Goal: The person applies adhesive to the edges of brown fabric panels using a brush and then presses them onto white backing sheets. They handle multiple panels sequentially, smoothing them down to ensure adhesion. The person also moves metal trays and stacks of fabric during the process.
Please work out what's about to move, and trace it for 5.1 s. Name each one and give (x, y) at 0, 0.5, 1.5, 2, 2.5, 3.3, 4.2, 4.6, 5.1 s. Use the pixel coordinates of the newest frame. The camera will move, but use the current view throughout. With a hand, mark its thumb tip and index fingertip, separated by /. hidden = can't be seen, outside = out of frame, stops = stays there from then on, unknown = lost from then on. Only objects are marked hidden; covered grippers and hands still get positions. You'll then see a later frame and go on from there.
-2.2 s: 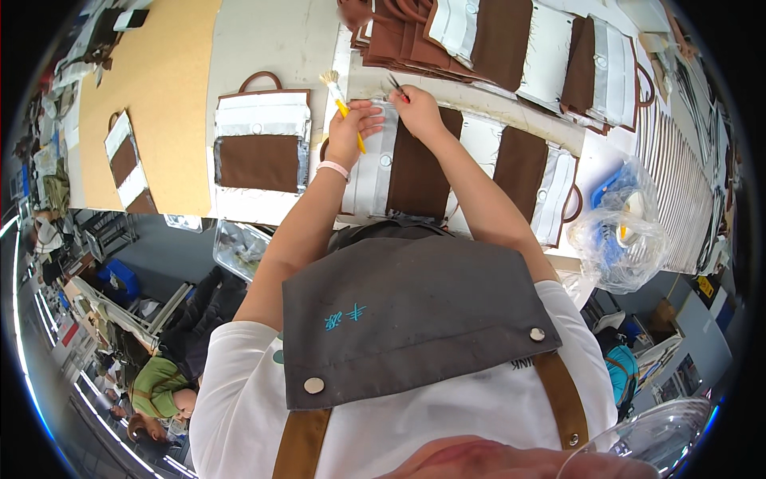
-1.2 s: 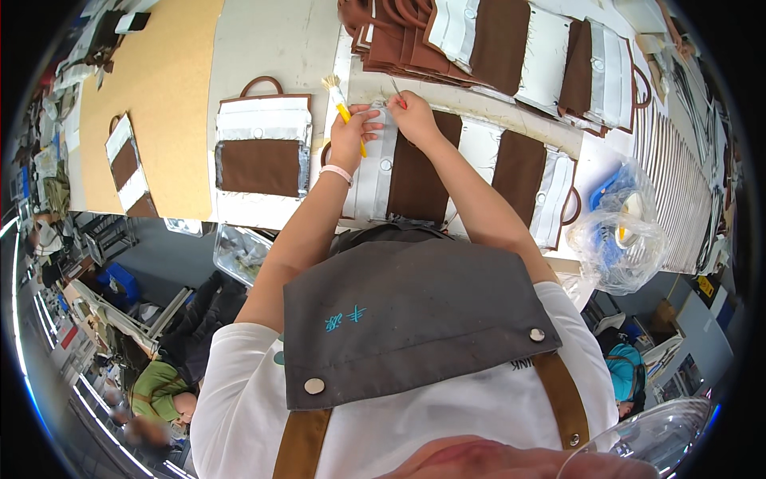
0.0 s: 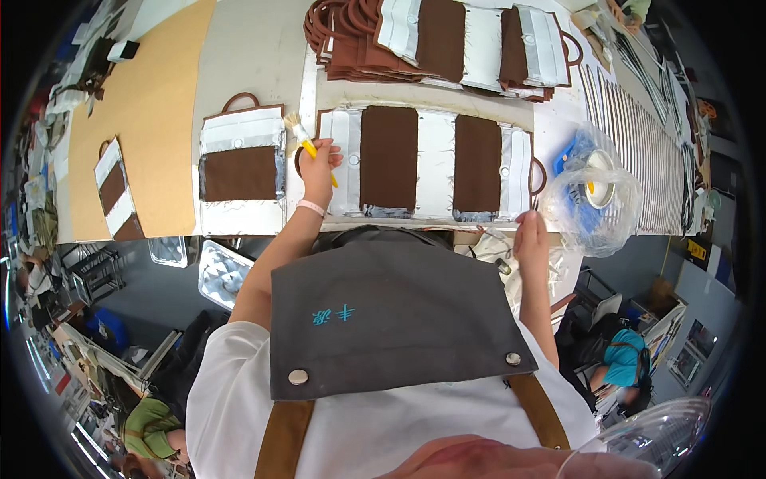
yellow-handled glue brush: (309, 147) (322, 172) (350, 174) (365, 179) (373, 168) (391, 124) (351, 118) (385, 112) (389, 120)
small thread snips: (535, 212) (496, 236) hidden hidden hidden hidden hidden hidden hidden
left hand: (326, 144)/(329, 142) (339, 170)/(342, 167) (352, 160)/(374, 170) (368, 160)/(400, 176) (369, 154)/(399, 173) (339, 153)/(350, 172) (325, 150)/(352, 157) (349, 140)/(350, 128) (346, 132)/(345, 118)
right hand: (528, 213)/(517, 223) (488, 243)/(496, 247) (424, 233)/(429, 206) (386, 206)/(374, 181) (376, 184)/(376, 173) (392, 133)/(392, 124) (356, 138)/(352, 128) (380, 115)/(381, 110) (390, 123)/(392, 121)

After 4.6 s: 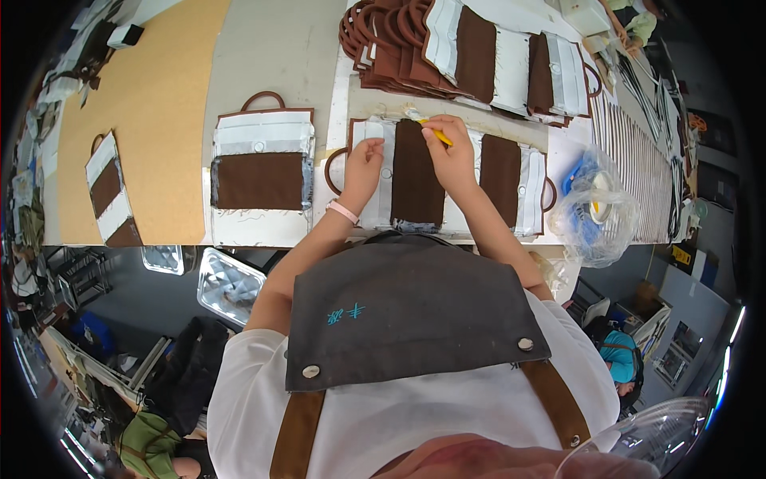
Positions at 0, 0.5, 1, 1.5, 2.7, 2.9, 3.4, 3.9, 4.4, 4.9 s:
yellow-handled glue brush: (432, 131) (433, 138) (421, 118) (413, 119) (404, 127) (416, 118) (406, 129) (435, 134) (489, 148) (492, 147)
right hand: (427, 133)/(427, 128) (435, 142)/(435, 140) (416, 120)/(418, 119) (406, 122)/(409, 119) (403, 130)/(402, 126) (414, 123)/(411, 118) (404, 137)/(399, 134) (440, 138)/(434, 131) (485, 153)/(483, 147) (485, 146)/(486, 143)

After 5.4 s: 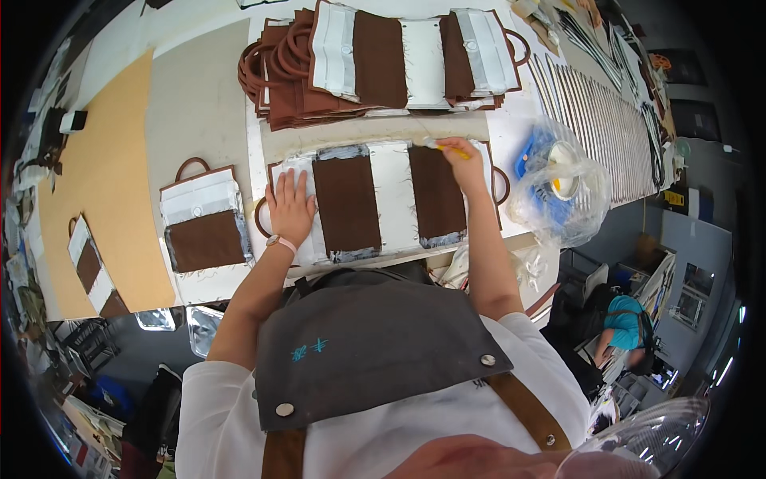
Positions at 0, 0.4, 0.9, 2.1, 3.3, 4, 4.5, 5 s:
yellow-handled glue brush: (446, 147) (483, 149) (465, 156) (489, 144) (444, 134) (432, 142) (496, 175) (483, 160)
brown and white bag panel with handles: (390, 199) (390, 199) (390, 199) (390, 199) (390, 199) (390, 199) (377, 204) (51, 302)
right hand: (445, 150)/(439, 144) (478, 152)/(478, 149) (459, 160)/(456, 156) (484, 145)/(484, 143) (440, 123)/(445, 136) (428, 136)/(432, 141) (497, 174)/(491, 175) (517, 107)/(500, 102)

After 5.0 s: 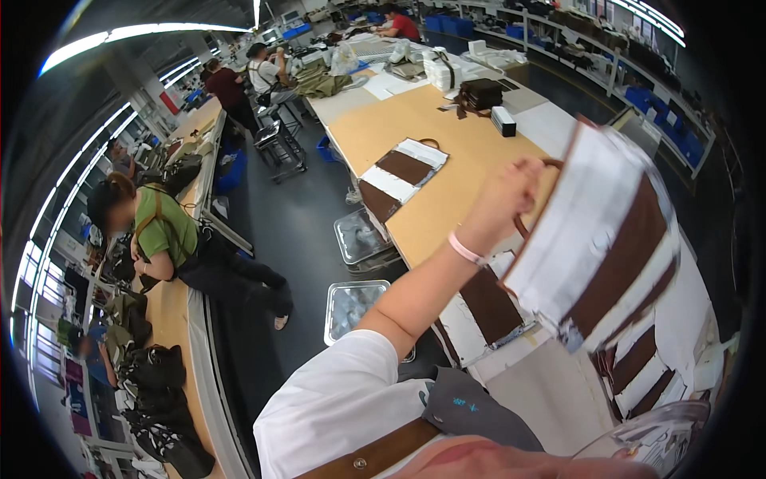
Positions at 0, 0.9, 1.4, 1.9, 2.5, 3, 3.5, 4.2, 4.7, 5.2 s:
yellow-handled glue brush: (591, 462) (631, 401) (629, 391) (631, 387) (623, 356) (609, 333) (599, 334) (594, 342) (595, 341) (596, 363)
brown and white bag panel with handles: (622, 257) (436, 236) (429, 250) (420, 254) stops
brown and white bag panel with handles: (390, 182) (390, 182) (390, 182) (390, 182) (390, 182) (390, 182) (386, 182) (389, 188) (390, 198) (387, 198)
left hand: (536, 163)/(539, 172) (349, 241)/(353, 244) (339, 273)/(344, 276) (335, 278)/(338, 281) (363, 308)/(362, 310) (364, 328)/(367, 331) (397, 200)/(395, 191) (404, 209)/(404, 206) (401, 216)/(401, 216) (399, 223)/(394, 215)
right hand: (637, 450)/(634, 439) (641, 394)/(638, 386) (638, 385)/(634, 378) (640, 383)/(634, 377) (634, 349)/(626, 346) (629, 336)/(617, 332) (623, 339)/(611, 335) (618, 345)/(606, 341) (619, 346)/(607, 342) (618, 374)/(607, 367)

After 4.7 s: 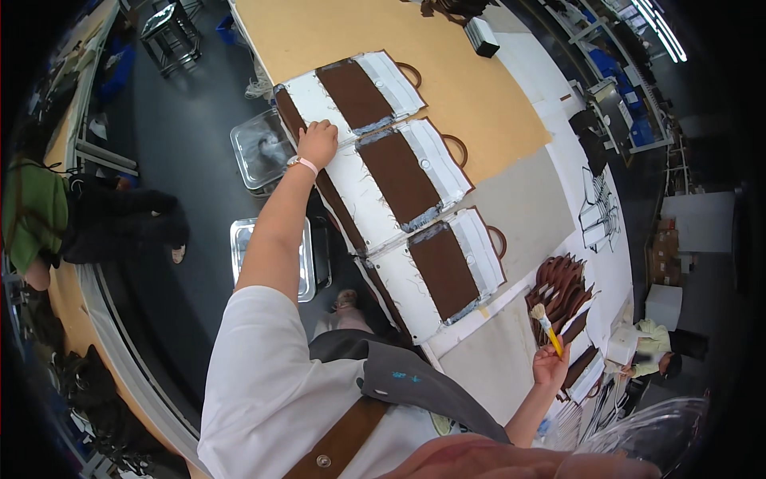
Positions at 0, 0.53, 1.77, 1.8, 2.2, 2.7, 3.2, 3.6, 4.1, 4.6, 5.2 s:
yellow-handled glue brush: (549, 331) (546, 350) (536, 338) (537, 338) (524, 326) (513, 312) (481, 271) (469, 260) (464, 274) (520, 345) (546, 451)
square shiny metal stool: (273, 260) (273, 260) (273, 260) (273, 260) (273, 260) (277, 247) (288, 235) stops
square shiny metal stool: (262, 148) (262, 148) (262, 148) (262, 148) (262, 148) (262, 148) (262, 148) (262, 147) (250, 157) stops
left hand: (334, 136)/(333, 135) (331, 146)/(323, 133) (279, 377)/(275, 373) (282, 375)/(279, 371) (262, 355)/(262, 354) (269, 279)/(254, 274) (261, 224)/(248, 222) (260, 179)/(256, 183) (242, 197)/(239, 197) (260, 228)/(253, 213) (499, 284)/(509, 268)
right hand: (571, 344)/(561, 336) (564, 366)/(556, 357) (553, 347)/(544, 340) (554, 351)/(545, 343) (548, 338)/(536, 331) (538, 320)/(528, 311) (506, 278)/(495, 272) (487, 262)/(481, 260) (483, 279)/(477, 276) (520, 354)/(520, 342) (544, 445)/(546, 441)

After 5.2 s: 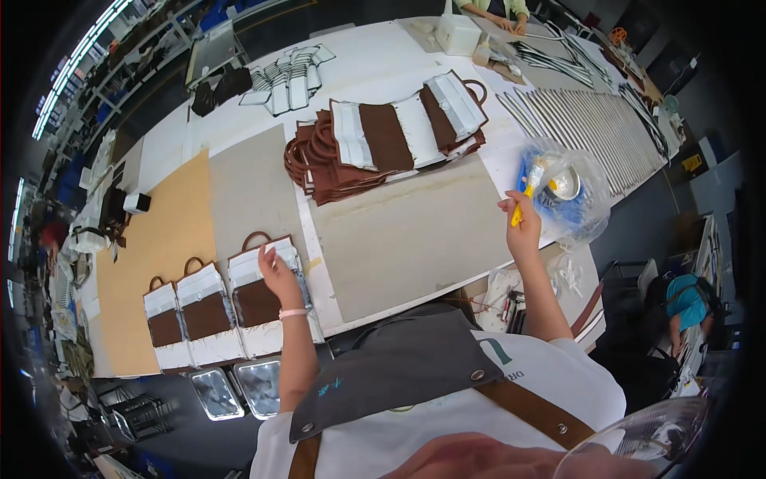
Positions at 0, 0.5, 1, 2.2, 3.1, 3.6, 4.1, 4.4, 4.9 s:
yellow-handled glue brush: (525, 196) (499, 93) (536, 75) (534, 193) (523, 194) (586, 211) (574, 187) (579, 190) (580, 192)
brown and white bag panel with handles: (415, 129) (415, 129) (408, 105) (423, 250) (418, 242) (405, 254) (407, 247) (408, 247) (420, 243)
left hand: (277, 257)/(262, 246) (319, 146)/(305, 137) (291, 124)/(290, 117) (313, 279)/(309, 274) (301, 273)/(301, 266) (299, 276)/(297, 269) (309, 262)/(307, 253) (302, 272)/(302, 266) (318, 260)/(319, 255)
right hand: (511, 200)/(507, 195) (484, 100)/(488, 92) (523, 70)/(526, 67) (523, 196)/(523, 191) (514, 204)/(512, 194) (594, 201)/(588, 203) (565, 188)/(565, 189) (581, 181)/(579, 186) (583, 190)/(583, 192)

